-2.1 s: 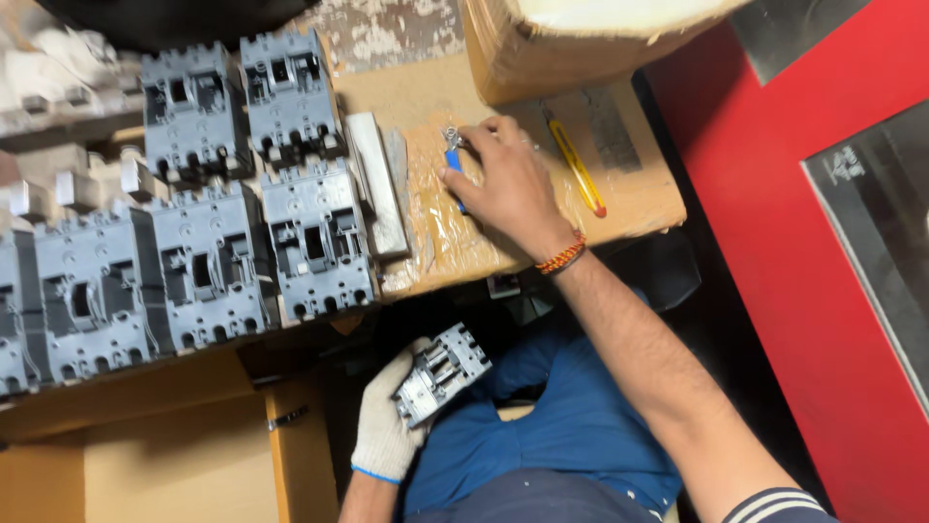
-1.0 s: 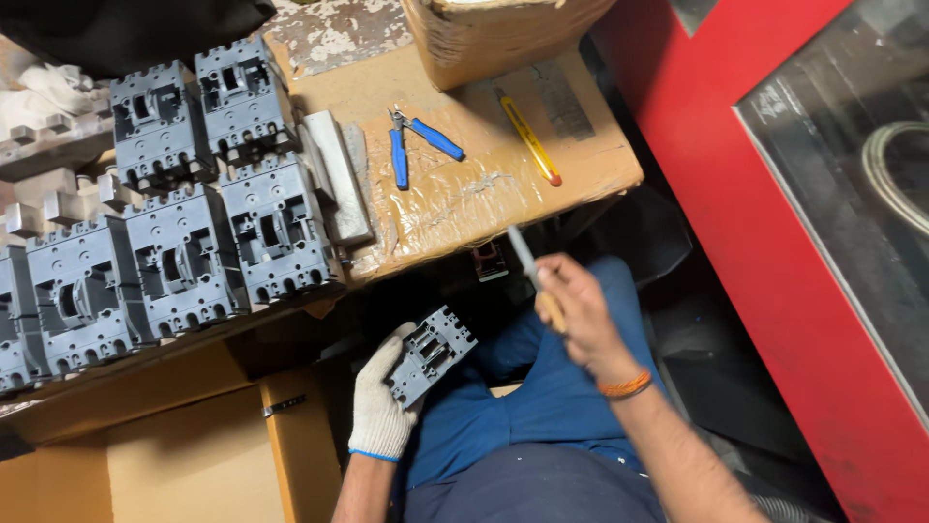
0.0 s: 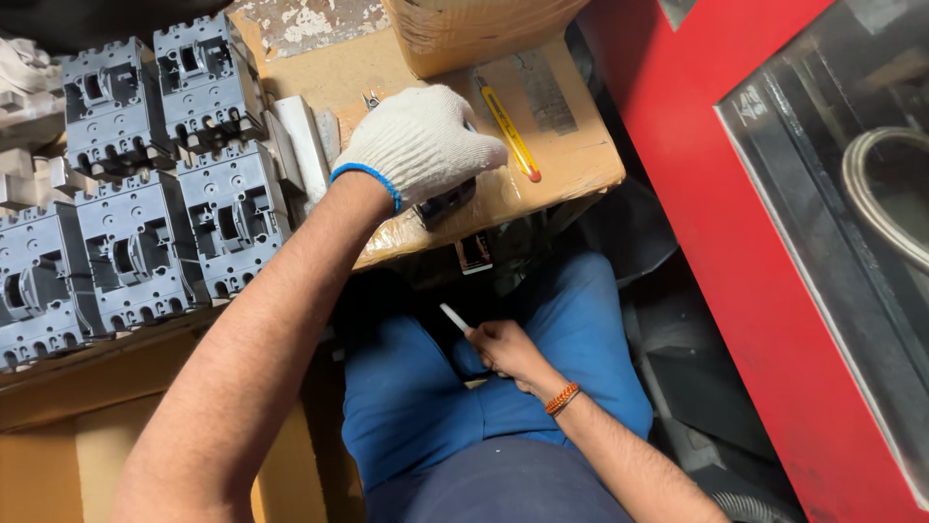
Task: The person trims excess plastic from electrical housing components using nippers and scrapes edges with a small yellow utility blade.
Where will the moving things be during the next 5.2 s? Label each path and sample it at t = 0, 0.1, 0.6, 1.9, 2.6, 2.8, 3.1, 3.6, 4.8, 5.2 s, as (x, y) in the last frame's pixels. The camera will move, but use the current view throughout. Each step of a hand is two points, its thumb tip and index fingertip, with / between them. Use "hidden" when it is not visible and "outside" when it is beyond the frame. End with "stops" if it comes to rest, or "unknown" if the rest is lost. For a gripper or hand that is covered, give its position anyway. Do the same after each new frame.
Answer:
flat metal file with tan handle: (467, 330) (475, 323) (484, 250) (471, 222) (476, 314) (470, 335) (471, 335) (468, 335) (479, 318) (490, 246)
left hand: (498, 155)/(461, 150) (498, 154)/(463, 151) (503, 155)/(467, 152) (510, 155)/(460, 155) (504, 153)/(464, 156) (506, 159)/(471, 151) (491, 168)/(490, 87) (446, 219)/(436, 177) (498, 161)/(469, 151) (501, 155)/(464, 155)
right hand: (469, 330)/(480, 353) (473, 326)/(482, 348) (488, 258)/(499, 289) (477, 220)/(481, 252) (482, 318)/(491, 342) (472, 335)/(483, 344) (470, 337)/(482, 351) (469, 337)/(481, 347) (478, 327)/(490, 346) (498, 258)/(506, 290)

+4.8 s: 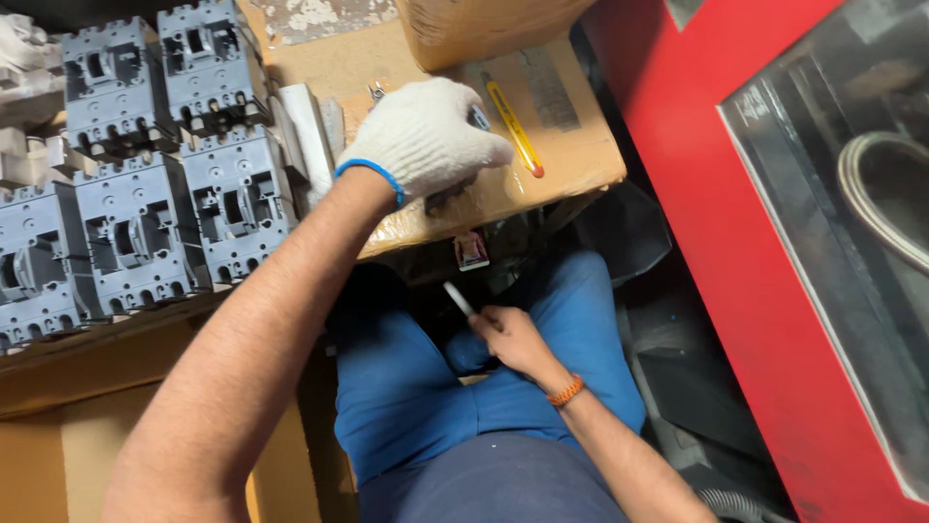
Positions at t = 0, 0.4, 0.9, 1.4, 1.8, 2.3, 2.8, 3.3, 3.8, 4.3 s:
gray plastic electrical housing: (456, 163) (450, 160) (463, 153) (462, 158) (464, 153) (461, 154) (451, 164) (464, 241) (398, 356) (398, 354)
flat metal file with tan handle: (472, 312) (486, 240) (474, 206) (474, 212) (474, 206) (476, 205) (477, 318) (470, 322) (481, 311) (527, 220)
left hand: (497, 154)/(467, 144) (500, 148)/(462, 148) (506, 151)/(467, 141) (481, 148)/(463, 142) (479, 144)/(463, 141) (483, 150)/(461, 145) (490, 154)/(460, 153) (471, 243)/(479, 206) (359, 344)/(376, 331) (350, 342)/(373, 328)
right hand: (471, 321)/(482, 340) (494, 252)/(502, 283) (471, 199)/(477, 234) (471, 206)/(480, 240) (468, 193)/(475, 226) (467, 196)/(469, 226) (482, 323)/(492, 345) (472, 327)/(485, 342) (484, 320)/(484, 335) (525, 234)/(521, 234)

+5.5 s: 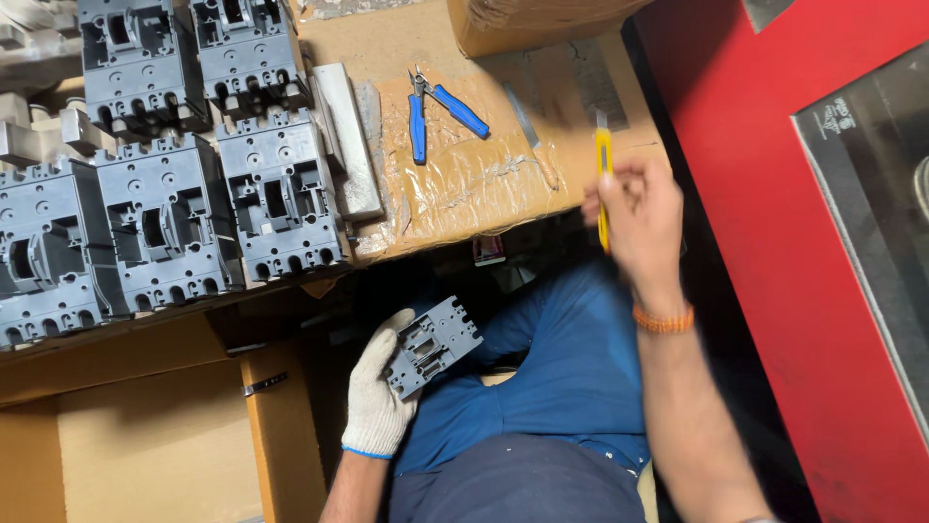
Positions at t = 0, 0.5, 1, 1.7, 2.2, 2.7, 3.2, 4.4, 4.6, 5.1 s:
gray plastic electrical housing: (431, 346) (462, 364) (502, 400) (421, 360) (424, 363) (424, 360) (423, 360) stops
yellow utility knife: (604, 186) (546, 367) (557, 362) (540, 377) (528, 378) (532, 395) (523, 384) (535, 389) stops
left hand: (388, 332)/(406, 318) (409, 345)/(438, 332) (522, 443)/(499, 355) (417, 366)/(428, 335) (417, 364)/(429, 331) (423, 372)/(424, 325) (425, 370)/(425, 326) (417, 359)/(425, 328) stops
right hand: (603, 178)/(608, 174) (530, 363)/(520, 363) (529, 369)/(533, 377) (521, 374)/(515, 355) (506, 371)/(509, 360) (502, 396)/(501, 386) (505, 376)/(510, 368) (513, 385)/(514, 372) stops

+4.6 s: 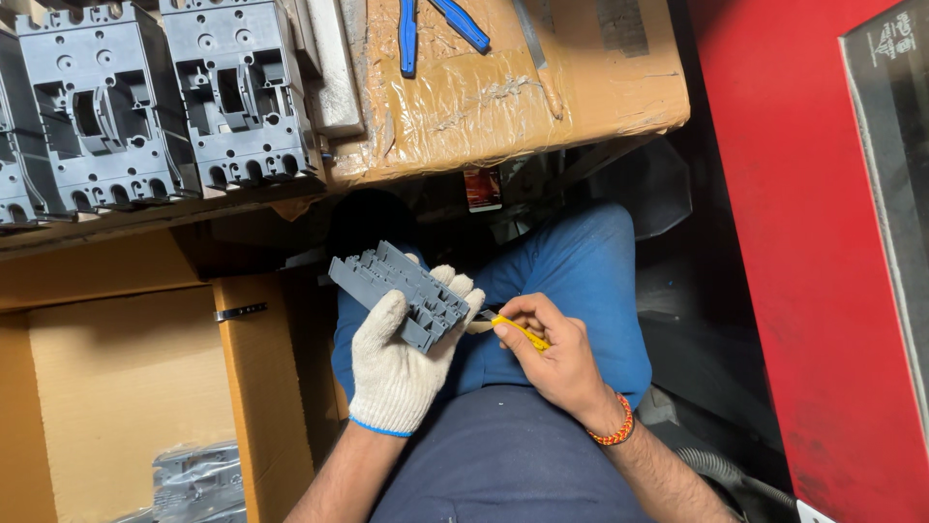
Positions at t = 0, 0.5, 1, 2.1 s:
yellow utility knife: (523, 334) (523, 333) (520, 336) (489, 358)
right hand: (499, 329)/(502, 316) (499, 327)/(501, 315) (498, 330)/(498, 316) (461, 352)/(458, 344)

